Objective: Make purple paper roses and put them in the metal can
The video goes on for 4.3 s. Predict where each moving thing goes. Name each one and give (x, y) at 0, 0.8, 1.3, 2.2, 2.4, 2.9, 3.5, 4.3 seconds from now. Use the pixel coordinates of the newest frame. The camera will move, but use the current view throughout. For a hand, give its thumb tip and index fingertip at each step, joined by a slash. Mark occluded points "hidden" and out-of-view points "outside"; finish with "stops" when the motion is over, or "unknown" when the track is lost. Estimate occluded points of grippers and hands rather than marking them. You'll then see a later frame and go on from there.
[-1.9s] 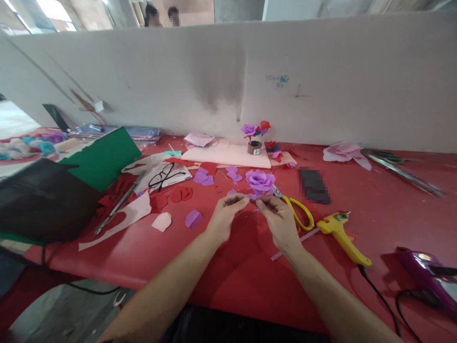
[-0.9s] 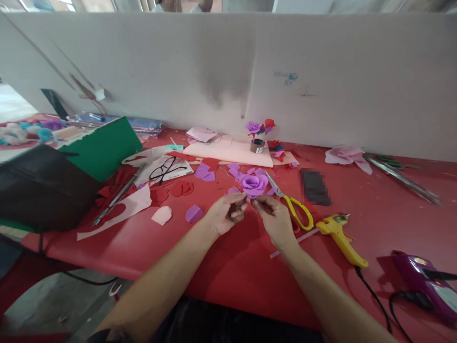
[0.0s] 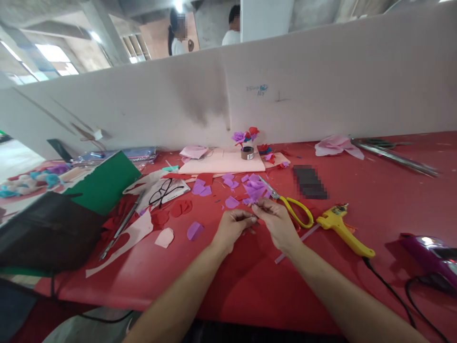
purple paper rose on a stem: (255, 189) (252, 189) (255, 194) (256, 195) (255, 195) (252, 191) (248, 188) (246, 200)
left hand: (258, 219)/(258, 221) (255, 217)/(257, 218) (256, 217)/(256, 218) (258, 219)/(257, 219) (257, 219)/(258, 220) (257, 218)/(258, 218) (255, 216)/(258, 218) (242, 205)/(245, 208)
right hand: (252, 206)/(254, 210) (259, 201)/(260, 203) (261, 202)/(261, 205) (260, 201)/(256, 203) (260, 201)/(257, 203) (260, 202)/(259, 204) (250, 208)/(252, 205) (253, 206)/(255, 207)

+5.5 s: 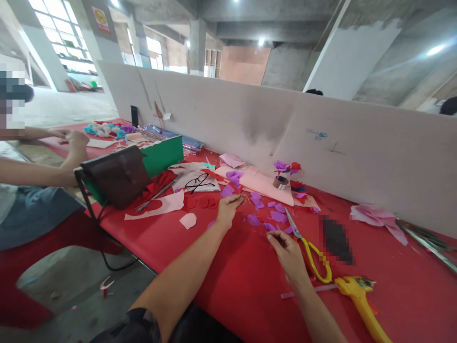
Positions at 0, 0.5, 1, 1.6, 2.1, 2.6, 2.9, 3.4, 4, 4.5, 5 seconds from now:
purple paper rose on a stem: (234, 177) (192, 160) (218, 164) (218, 165) (233, 174) (257, 190) (259, 194) (244, 185) (241, 186) (247, 191) (260, 195)
left hand: (244, 198)/(244, 195) (213, 179)/(212, 178) (230, 188)/(230, 185) (230, 188)/(229, 185) (240, 196)/(240, 197) (257, 210)/(252, 215) (262, 218)/(258, 219) (245, 199)/(247, 204) (245, 202)/(244, 204) (261, 212)/(258, 214) (258, 212)/(262, 217)
right hand: (268, 235)/(267, 235) (285, 225)/(283, 224) (273, 219)/(271, 218) (263, 204)/(262, 205) (269, 204)/(267, 205) (270, 214)/(269, 217) (274, 215)/(271, 217) (274, 220)/(273, 218) (266, 201)/(262, 202) (269, 216)/(266, 217) (275, 219)/(276, 216)

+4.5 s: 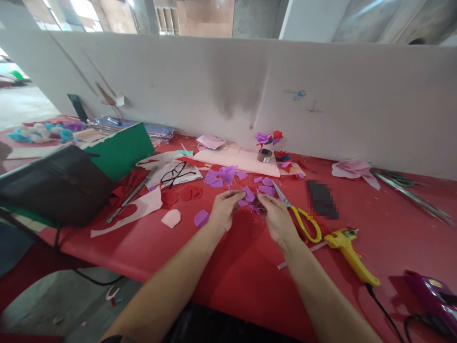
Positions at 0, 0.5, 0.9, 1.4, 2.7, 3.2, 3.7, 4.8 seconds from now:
purple paper rose on a stem: (228, 174) (243, 176) (263, 183) (256, 181) (247, 175) (248, 169) (256, 170) (252, 169)
yellow hot glue gun: (345, 245) (345, 245) (345, 245) (345, 245) (373, 233) (293, 205) (285, 208) (303, 215)
left hand: (247, 193)/(245, 196) (245, 193)/(249, 198) (258, 202)/(253, 198) (252, 203)/(252, 202) (248, 197)/(245, 196) (250, 197)/(245, 197) stops
right hand: (257, 195)/(254, 196) (263, 197)/(264, 193) (259, 199)/(258, 196) (258, 199)/(257, 198) (363, 240)/(369, 236) (278, 209)/(279, 211) (273, 211)/(271, 217) (303, 228)/(298, 210)

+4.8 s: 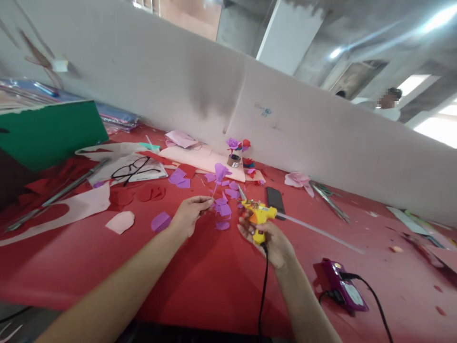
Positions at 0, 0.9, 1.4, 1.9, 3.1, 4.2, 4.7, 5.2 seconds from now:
yellow hot glue gun: (260, 217) (273, 221) (249, 212) (250, 213) (248, 214) (250, 214) (295, 233) (297, 237)
right hand: (259, 229)/(256, 213) (268, 233)/(263, 216) (236, 212)/(237, 218) (240, 212)/(239, 217) (239, 213)/(239, 221) (239, 211)/(240, 222) (292, 239)/(295, 235) (249, 226)/(249, 223)

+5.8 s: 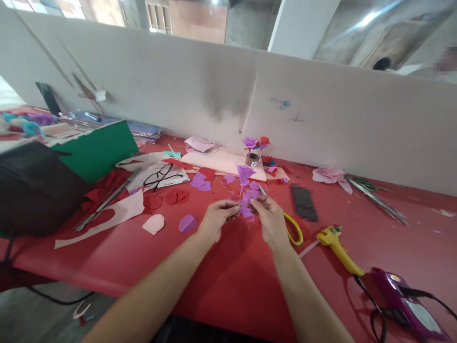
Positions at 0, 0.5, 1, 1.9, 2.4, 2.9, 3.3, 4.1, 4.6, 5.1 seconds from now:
purple paper rose on a stem: (245, 174) (249, 179) (252, 180) (258, 184) (263, 184) (266, 186) (257, 186) (252, 184) (238, 185) (232, 185)
small purple paper scrap: (249, 196) (247, 199) (248, 201) (248, 204) (251, 203) (253, 203) (254, 206) (253, 203) (249, 203) (245, 203)
left hand: (244, 208)/(240, 208) (247, 212)/(242, 210) (247, 212)/(242, 210) (248, 216)/(247, 214) (244, 216)/(248, 214) (251, 213)/(255, 215) (254, 214)/(251, 222) (252, 213)/(252, 215) (246, 207)/(248, 210) (243, 204)/(243, 205)
right hand: (251, 198)/(255, 198) (252, 200)/(253, 200) (254, 202)/(255, 198) (250, 204)/(253, 204) (251, 203)/(253, 203) (252, 203)/(253, 205) (253, 210)/(253, 210) (250, 205)/(250, 202) (247, 208)/(249, 206) (245, 208)/(247, 205)

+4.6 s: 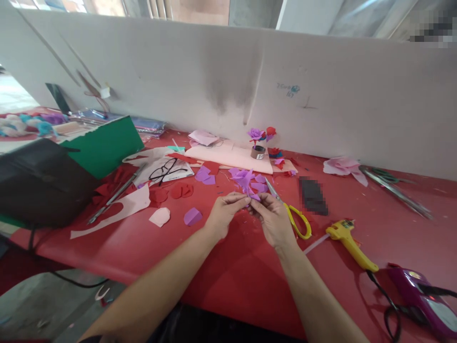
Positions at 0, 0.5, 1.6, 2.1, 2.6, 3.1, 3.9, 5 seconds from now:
purple paper rose on a stem: (242, 178) (236, 178) (231, 180) (234, 178) (232, 179) (231, 179) (237, 177) (240, 176)
left hand: (251, 200)/(253, 203) (247, 197)/(247, 199) (248, 199)/(243, 202) (249, 200)/(245, 204) (248, 201)/(241, 203) (248, 201)/(239, 203) (247, 201)/(241, 203) (243, 193)/(242, 197)
right hand: (252, 201)/(254, 199) (250, 201)/(252, 199) (247, 203)/(245, 207) (247, 203)/(245, 209) (244, 205)/(239, 207) (240, 208)/(240, 206) (240, 208)/(239, 208) (245, 204)/(243, 207)

